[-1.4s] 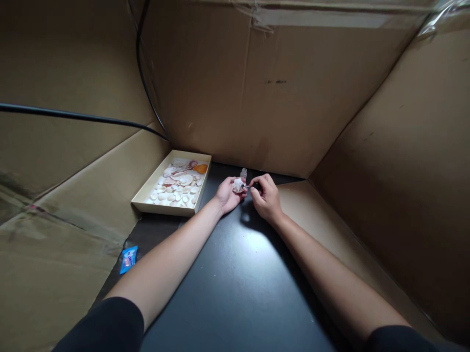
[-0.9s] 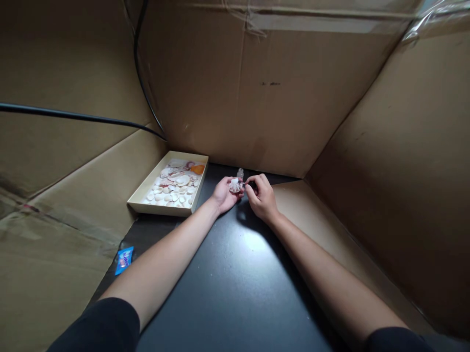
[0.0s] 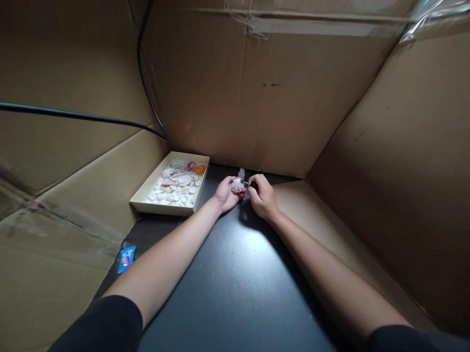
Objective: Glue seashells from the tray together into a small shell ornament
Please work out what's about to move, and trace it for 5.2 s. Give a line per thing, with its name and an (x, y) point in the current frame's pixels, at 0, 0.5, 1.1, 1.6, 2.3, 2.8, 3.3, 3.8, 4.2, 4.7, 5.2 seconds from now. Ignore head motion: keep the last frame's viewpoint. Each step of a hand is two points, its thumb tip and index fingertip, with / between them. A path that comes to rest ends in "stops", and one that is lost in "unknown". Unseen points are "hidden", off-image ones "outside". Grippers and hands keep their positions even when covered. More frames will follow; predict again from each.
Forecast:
small glue brush with black cap: (248, 183) (248, 184) (245, 183) (245, 183) (245, 186) (243, 182) (242, 184) (242, 186) (242, 190) hidden hidden
right hand: (251, 187)/(250, 187) (251, 187)/(250, 188) (249, 187)/(247, 189) (247, 185)/(246, 190) (246, 186)/(247, 193) (244, 187)/(244, 195) (242, 189)/(242, 194) (242, 189)/(241, 196) (242, 190)/(244, 198) stops

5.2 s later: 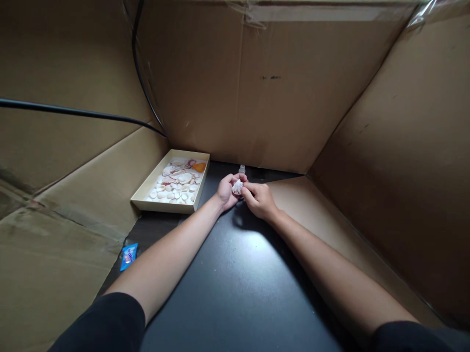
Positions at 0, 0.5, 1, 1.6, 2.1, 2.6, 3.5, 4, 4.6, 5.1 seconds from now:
right hand: (241, 188)/(245, 197) (244, 186)/(247, 196) (246, 184)/(248, 194) (257, 181)/(255, 180) (257, 182)/(256, 187) (256, 182)/(257, 184) (252, 180)/(254, 187) (252, 180)/(255, 186) (255, 181)/(251, 181) (250, 176)/(251, 183)

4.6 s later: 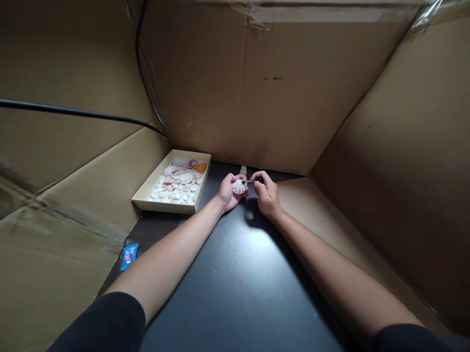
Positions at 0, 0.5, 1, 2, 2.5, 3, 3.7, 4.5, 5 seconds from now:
small glue brush with black cap: (251, 181) (249, 181) (251, 185) (247, 188) (248, 189) (245, 187) (246, 182) (247, 189) (246, 187)
right hand: (256, 182)/(252, 182) (251, 177)/(252, 183) (255, 177)/(257, 188) (249, 181)/(254, 191) stops

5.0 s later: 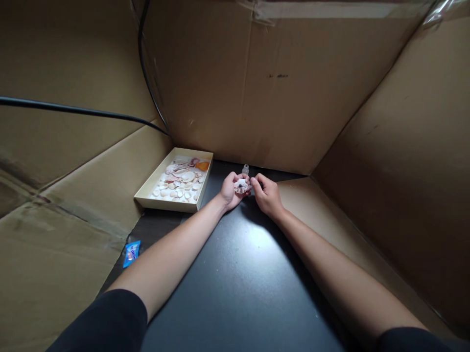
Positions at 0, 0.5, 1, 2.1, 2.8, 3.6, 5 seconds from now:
right hand: (251, 179)/(255, 191) (249, 181)/(254, 193) (249, 182)/(253, 188) (250, 188)/(253, 191) (250, 189)/(252, 193) (249, 188)/(251, 192) (255, 188)/(258, 191)

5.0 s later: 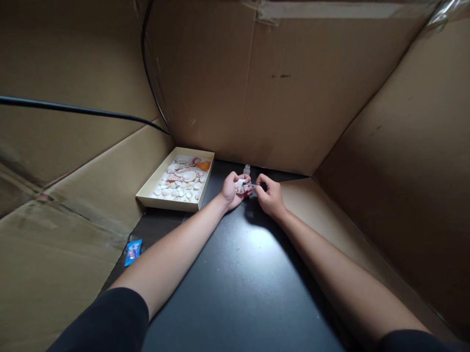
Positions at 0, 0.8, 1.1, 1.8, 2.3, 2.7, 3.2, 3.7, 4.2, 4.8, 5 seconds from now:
right hand: (256, 188)/(259, 191) (252, 189)/(255, 194) (251, 189)/(253, 194) (251, 189)/(253, 193) (249, 190)/(252, 194) (248, 189)/(250, 192) (246, 193)/(249, 195) (248, 189)/(250, 192) stops

